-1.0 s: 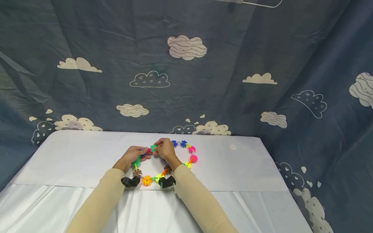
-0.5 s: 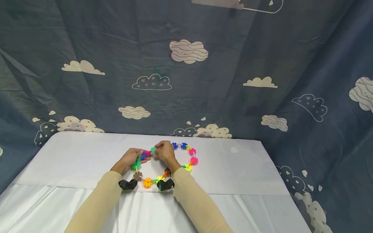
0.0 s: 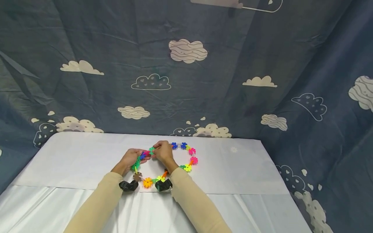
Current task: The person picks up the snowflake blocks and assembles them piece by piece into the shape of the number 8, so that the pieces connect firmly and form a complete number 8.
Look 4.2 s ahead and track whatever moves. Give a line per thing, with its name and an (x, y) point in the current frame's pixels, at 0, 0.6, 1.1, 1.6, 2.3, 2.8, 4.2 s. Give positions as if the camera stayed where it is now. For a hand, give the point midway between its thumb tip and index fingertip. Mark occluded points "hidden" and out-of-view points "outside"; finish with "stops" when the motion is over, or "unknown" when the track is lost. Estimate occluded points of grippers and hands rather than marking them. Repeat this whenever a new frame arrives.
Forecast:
multicolored snowflake block assembly: (165, 173) (167, 171) (169, 172) (176, 170) (176, 169) (175, 172) (174, 168)
white snowflake block: (234, 150) (234, 150) (234, 150) (233, 150) (190, 153) (160, 158) (158, 159)
mint green snowflake block: (152, 151) (150, 151) (151, 153) (152, 157) (154, 160) stops
left hand: (150, 151) (154, 146) (156, 151) (156, 156) stops
right hand: (159, 149) (175, 140) (236, 147) (238, 150) (195, 153) (169, 157) (177, 155)

